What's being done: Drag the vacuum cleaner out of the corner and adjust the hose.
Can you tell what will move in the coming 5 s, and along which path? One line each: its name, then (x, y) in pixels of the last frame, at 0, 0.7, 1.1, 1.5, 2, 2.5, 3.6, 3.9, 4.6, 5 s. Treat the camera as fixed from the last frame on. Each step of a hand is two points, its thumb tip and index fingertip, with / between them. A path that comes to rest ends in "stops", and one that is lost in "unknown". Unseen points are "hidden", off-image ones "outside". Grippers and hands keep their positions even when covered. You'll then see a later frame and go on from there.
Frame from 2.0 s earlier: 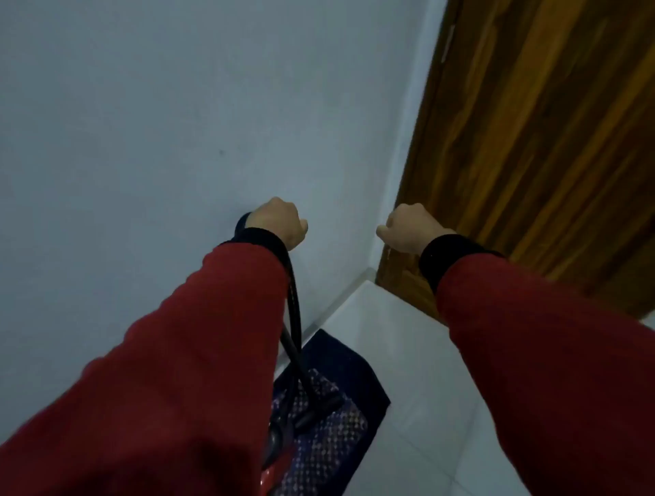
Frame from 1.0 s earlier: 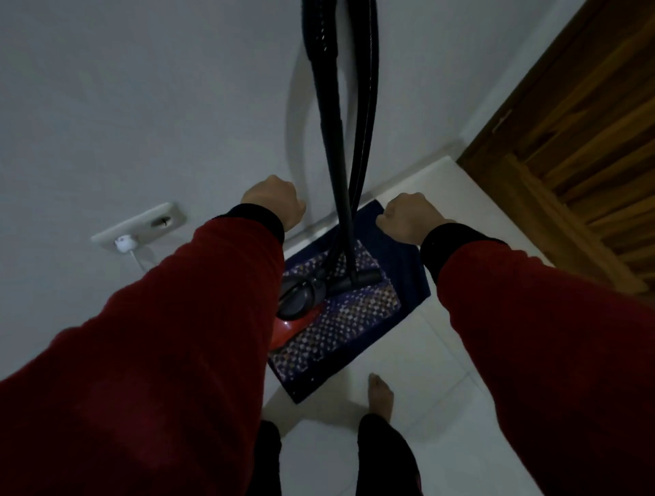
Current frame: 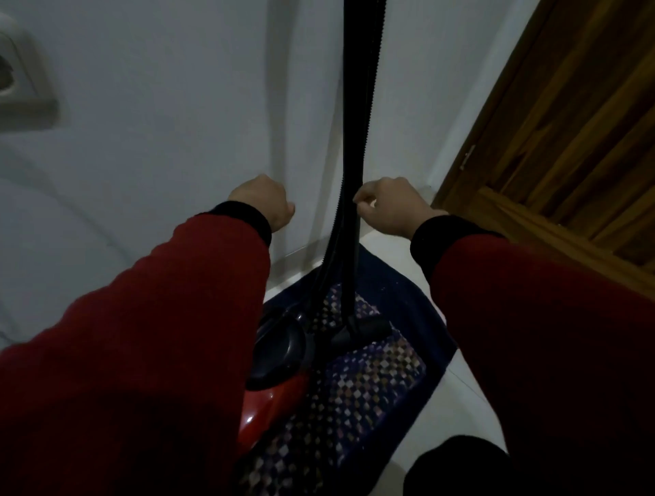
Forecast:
red and black vacuum cleaner body: (272, 376) (272, 376) (272, 376) (272, 376) (272, 376) (241, 388) outside hidden hidden hidden
black vacuum wand with hose and floor head: (355, 164) (355, 164) (400, 158) (391, 166) (379, 174) (366, 170) (452, 185) (508, 303) hidden hidden
left hand: (287, 199)/(264, 201) (323, 198)/(315, 185) (353, 210)/(349, 200) (339, 213)/(340, 196) (327, 234)/(326, 213) (264, 337)/(280, 306) unknown
right hand: (362, 201)/(354, 199) (327, 196)/(320, 167) (338, 188)/(338, 157) (323, 189)/(329, 152) (321, 201)/(325, 157) (315, 206)/(312, 162) (450, 262)/(373, 179) unknown

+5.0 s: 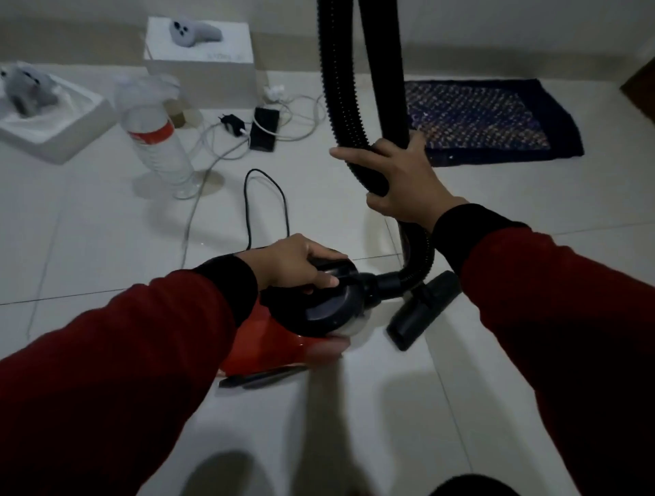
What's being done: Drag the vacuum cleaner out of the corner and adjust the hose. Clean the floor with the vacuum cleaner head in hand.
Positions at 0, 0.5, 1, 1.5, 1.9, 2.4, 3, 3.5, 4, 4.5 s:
red and black vacuum cleaner body: (295, 317) (290, 319) (264, 313) stops
black vacuum wand with hose and floor head: (395, 138) (344, 164) (340, 168) (329, 174) (322, 177) (325, 179) (391, 181) (270, 278) (300, 285) (438, 266)
left hand: (335, 284)/(348, 261) (334, 274)/(343, 249) (272, 326)/(303, 275) (222, 308)/(278, 265) (226, 289)/(260, 251) (223, 132)/(248, 83) (347, 199)/(364, 130) outside/(148, 209) (131, 253)/(246, 235) (409, 262)/(431, 237)
right hand: (374, 189)/(340, 144) (316, 209)/(302, 158) (315, 209)/(300, 158) (312, 213)/(295, 163) (308, 224)/(289, 174) (319, 230)/(303, 183) (378, 158)/(421, 211) (309, 252)/(354, 317) (314, 283)/(351, 315) (412, 254)/(465, 287)

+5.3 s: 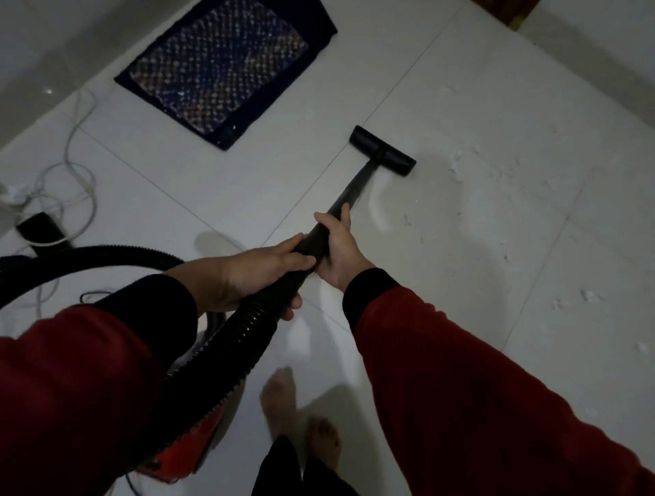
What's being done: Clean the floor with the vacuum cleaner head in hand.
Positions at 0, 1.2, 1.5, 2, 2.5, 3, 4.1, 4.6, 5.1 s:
black vacuum wand with hose and floor head: (323, 230) (420, 31) (435, 8) outside outside outside (497, 32) (497, 69) (469, 102)
left hand: (316, 258)/(322, 241) (416, 27)/(406, 26) (435, 4)/(429, 0) outside outside outside (503, 18)/(493, 23) (504, 64)/(492, 65) (470, 102)/(462, 98)
right hand: (310, 216)/(341, 206) (402, 33)/(423, 40) (416, 15)/(437, 25) outside outside outside (475, 42)/(489, 54) (473, 78)/(485, 88) (443, 110)/(463, 119)

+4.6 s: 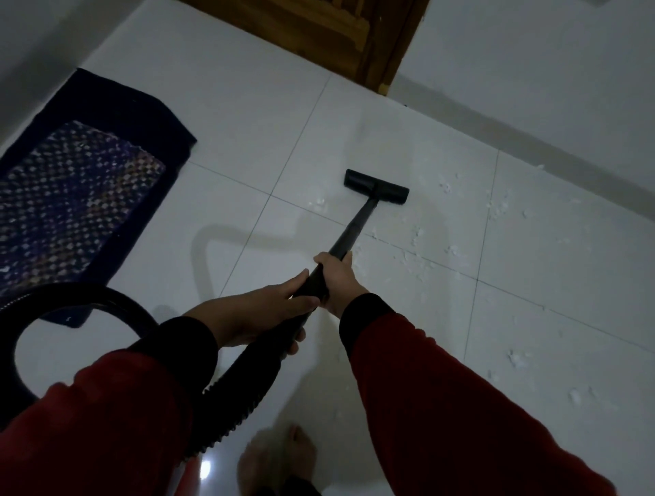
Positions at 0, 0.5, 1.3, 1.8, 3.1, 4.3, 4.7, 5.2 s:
black vacuum wand with hose and floor head: (333, 258) (298, 335) (282, 470) outside outside outside outside outside
left hand: (321, 297)/(319, 269) (274, 405)/(280, 355) outside outside outside outside outside outside
right hand: (313, 260)/(337, 248) (278, 333)/(314, 311) (257, 462)/(303, 413) outside outside outside outside outside

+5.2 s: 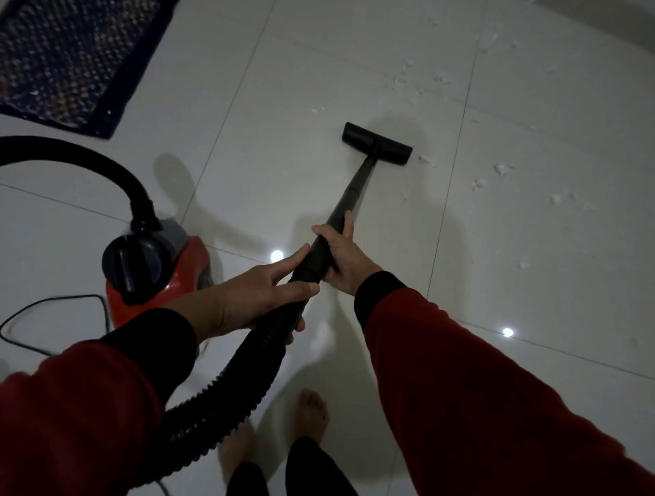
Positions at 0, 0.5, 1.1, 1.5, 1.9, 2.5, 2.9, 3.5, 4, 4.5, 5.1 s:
black vacuum wand with hose and floor head: (329, 233) (349, 141) (362, 37) outside outside outside outside outside outside outside (475, 12)
left hand: (320, 287)/(314, 242) (341, 171)/(336, 141) (354, 43)/(348, 31) outside outside outside outside outside outside outside (486, 6)/(466, 7)
right hand: (307, 229)/(342, 210) (330, 144)/(359, 137) (346, 48)/(371, 50) outside outside outside outside outside outside outside (450, 26)/(469, 32)

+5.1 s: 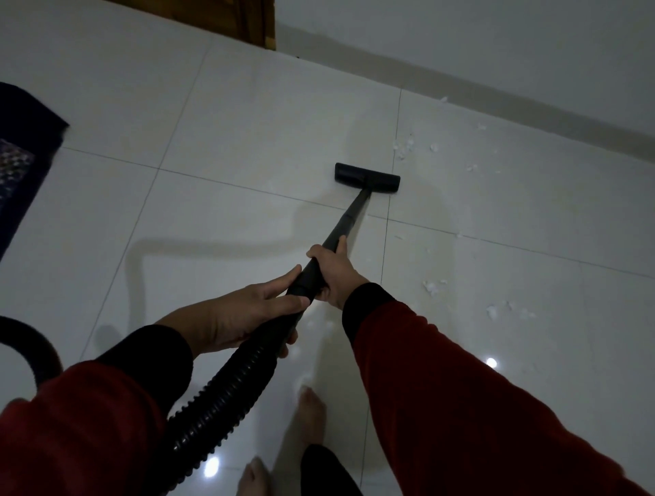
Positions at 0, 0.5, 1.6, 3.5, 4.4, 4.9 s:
black vacuum wand with hose and floor head: (325, 251) (310, 324) outside outside outside (391, 493)
left hand: (311, 299)/(306, 262) (288, 398)/(286, 340) outside unknown
right hand: (306, 254)/(340, 235) (290, 322)/(328, 294) outside/(296, 474) outside outside (363, 473)/(402, 429)

